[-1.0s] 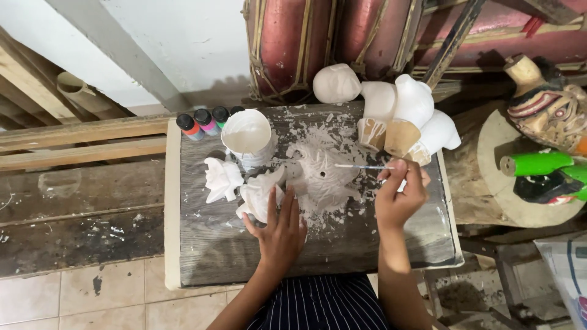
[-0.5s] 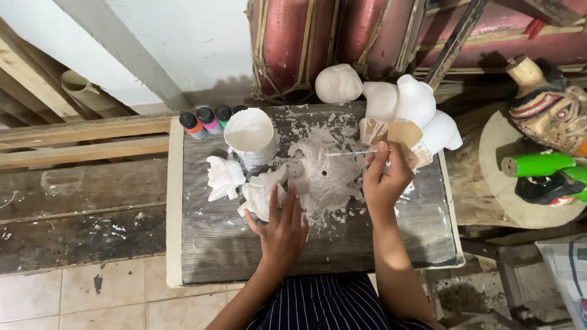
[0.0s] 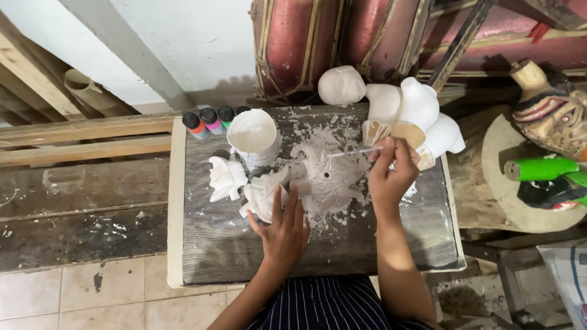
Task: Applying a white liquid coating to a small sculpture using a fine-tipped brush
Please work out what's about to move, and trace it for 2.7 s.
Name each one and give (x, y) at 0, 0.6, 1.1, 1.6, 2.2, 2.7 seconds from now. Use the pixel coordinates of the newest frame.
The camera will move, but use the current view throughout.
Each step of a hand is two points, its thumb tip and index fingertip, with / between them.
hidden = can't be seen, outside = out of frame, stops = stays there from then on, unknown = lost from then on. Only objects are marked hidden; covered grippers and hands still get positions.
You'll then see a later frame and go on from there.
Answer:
thin fine-tipped paintbrush: (358, 151) (336, 169) (338, 154) (341, 135) (305, 123) (277, 114)
left hand: (303, 215)/(299, 196) (302, 216)/(298, 198) (300, 216)/(299, 198) (300, 217)/(297, 197) (298, 226)/(295, 197) (294, 230)/(294, 198)
right hand: (389, 139)/(374, 151) (343, 159)/(337, 170) (332, 155)/(331, 160) (358, 127)/(345, 133) (251, 123)/(252, 132) (304, 91)/(295, 101)

